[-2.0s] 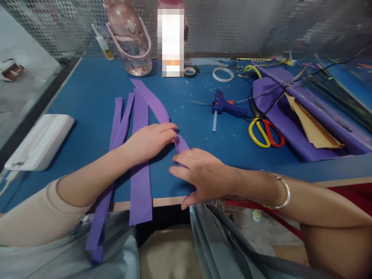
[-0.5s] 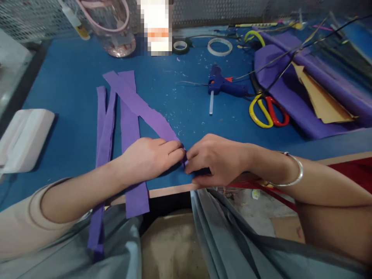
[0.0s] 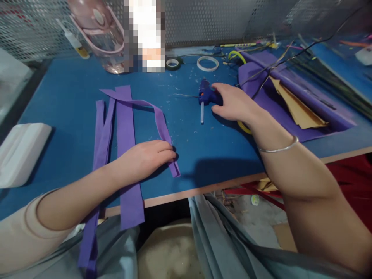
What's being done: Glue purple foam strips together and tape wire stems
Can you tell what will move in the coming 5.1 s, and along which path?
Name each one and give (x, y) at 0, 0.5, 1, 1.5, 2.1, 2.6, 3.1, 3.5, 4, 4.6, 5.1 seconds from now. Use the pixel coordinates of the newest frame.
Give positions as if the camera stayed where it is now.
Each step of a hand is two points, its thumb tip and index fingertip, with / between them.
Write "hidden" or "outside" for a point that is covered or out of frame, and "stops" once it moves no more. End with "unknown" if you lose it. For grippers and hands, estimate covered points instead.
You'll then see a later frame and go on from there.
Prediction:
purple foam strip: (157, 111) (156, 105) (155, 107) (156, 108) (156, 108) (152, 111) (155, 110) (156, 111) (156, 111) (150, 119) (150, 117)
blue hot glue gun: (209, 94) (225, 65) (198, 143) (198, 143) (195, 137) (195, 136) (195, 137) (195, 136) (195, 136) (191, 132) (188, 126)
left hand: (169, 159)/(175, 158) (163, 152)/(174, 150) (162, 156)/(166, 160) (162, 159)/(166, 161) (162, 158)/(166, 160) (168, 159)/(171, 159) (172, 159)/(170, 156) (171, 164)/(171, 162) (172, 167)/(173, 166) (168, 169)/(174, 166) (172, 164)/(174, 163)
right hand: (214, 108)/(210, 87) (218, 83)/(212, 85) (203, 153)/(203, 152) (198, 150)/(216, 150) (197, 146)/(193, 141) (196, 144)/(196, 142) (197, 143)/(195, 143) (197, 143)/(199, 144) (196, 143)/(194, 142) (192, 141)/(191, 140) (190, 136)/(188, 138)

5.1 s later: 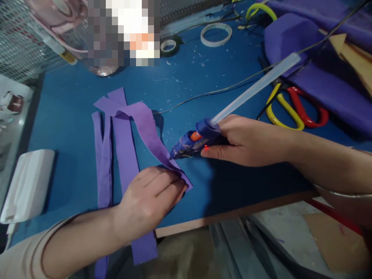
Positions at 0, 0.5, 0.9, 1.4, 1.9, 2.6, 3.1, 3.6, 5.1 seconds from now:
purple foam strip: (147, 130) (146, 129) (147, 130) (147, 130) (147, 131) (167, 153) (171, 161) (170, 159) (165, 151)
blue hot glue gun: (196, 139) (199, 139) (198, 136) (198, 136) (195, 136) (204, 119) (202, 144) (199, 138) (191, 130)
left hand: (181, 187)/(184, 186) (181, 185)/(181, 181) (181, 184)/(181, 181) (182, 185)/(175, 172) (184, 184)/(174, 166) (179, 205)/(189, 195) (172, 201)/(181, 190) (173, 196)/(180, 190) (173, 178)/(171, 168)
right hand: (200, 153)/(198, 150) (201, 149)/(195, 147) (199, 147)/(196, 141) (199, 146)/(198, 143) (196, 148)/(195, 143) (205, 130)/(215, 139) (207, 157)/(202, 159) (205, 149)/(203, 151) (195, 139)/(191, 137)

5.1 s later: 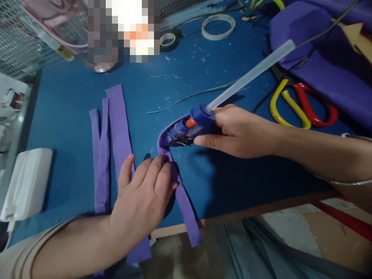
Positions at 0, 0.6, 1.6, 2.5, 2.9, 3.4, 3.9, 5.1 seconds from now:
purple foam strip: (163, 150) (163, 149) (173, 163) (181, 163) (165, 178) (162, 181) (157, 177) (160, 184)
blue hot glue gun: (191, 129) (188, 121) (176, 127) (133, 118) (175, 105) (197, 126) (202, 112) (197, 129)
left hand: (172, 178)/(170, 167) (169, 173)/(168, 170) (173, 180)/(178, 173) (180, 171)/(187, 155) (168, 194)/(171, 194) (163, 189)/(163, 188) (162, 174)/(156, 168) (177, 181)/(162, 163)
right hand: (194, 138)/(191, 136) (189, 131)/(182, 124) (183, 138)/(179, 128) (136, 130)/(138, 116) (175, 118)/(188, 124) (207, 140)/(211, 135) (210, 130)/(215, 131) (203, 145)/(208, 137)

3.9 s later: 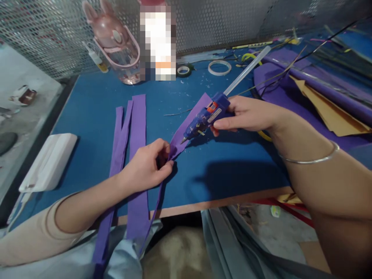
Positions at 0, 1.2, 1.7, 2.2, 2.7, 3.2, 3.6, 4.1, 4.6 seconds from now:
purple foam strip: (167, 164) (168, 170) (174, 167) (174, 166) (173, 168) (171, 170) (170, 174) stops
blue hot glue gun: (208, 116) (203, 129) (207, 121) (210, 113) (214, 106) (220, 108) (218, 110) (212, 116) (217, 109)
left hand: (171, 163)/(168, 156) (182, 171)/(172, 154) (177, 162)/(175, 160) (174, 163)/(182, 151) (179, 155)/(184, 153) (179, 155)/(190, 148) (178, 154)/(190, 144) (184, 149)/(189, 143) (189, 143)/(186, 144)
right hand: (213, 126)/(215, 131) (206, 140)/(209, 136) unknown

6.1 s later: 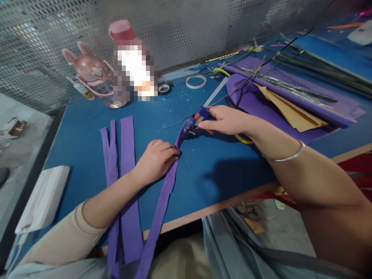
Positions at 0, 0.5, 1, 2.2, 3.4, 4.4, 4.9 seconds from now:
purple foam strip: (166, 191) (166, 192) (166, 193) (170, 191) (170, 193) (167, 198) (172, 184)
blue hot glue gun: (196, 122) (196, 116) (197, 115) (195, 117) (205, 100) (201, 116) (201, 116)
left hand: (177, 158)/(180, 156) (178, 156)/(180, 149) (177, 151)/(182, 144) (175, 150)/(174, 138) (175, 149)/(178, 132) (172, 155)/(170, 154) (147, 138)/(144, 136)
right hand: (198, 126)/(197, 126) (197, 122)/(194, 120) (197, 121)/(199, 121) (195, 120)/(197, 124) (202, 105)/(202, 110) (169, 103)/(175, 99) (154, 134)/(168, 139)

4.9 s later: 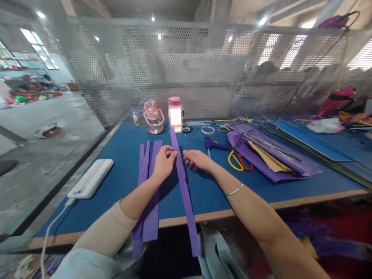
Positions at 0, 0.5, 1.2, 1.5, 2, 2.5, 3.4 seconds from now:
purple foam strip: (185, 190) (193, 192) (206, 202) (205, 204) (200, 202) (197, 187) (176, 177)
left hand: (177, 152)/(174, 151) (183, 152)/(177, 150) (179, 149)/(178, 149) (178, 147)/(177, 148) (179, 149)/(176, 151) (176, 146)/(174, 149) (171, 142)/(167, 147)
right hand: (182, 151)/(188, 157) (178, 164)/(186, 167) (178, 161)/(186, 165) (178, 163)/(185, 166) (178, 160)/(187, 165) (177, 166)/(184, 172) (170, 167)/(171, 173)

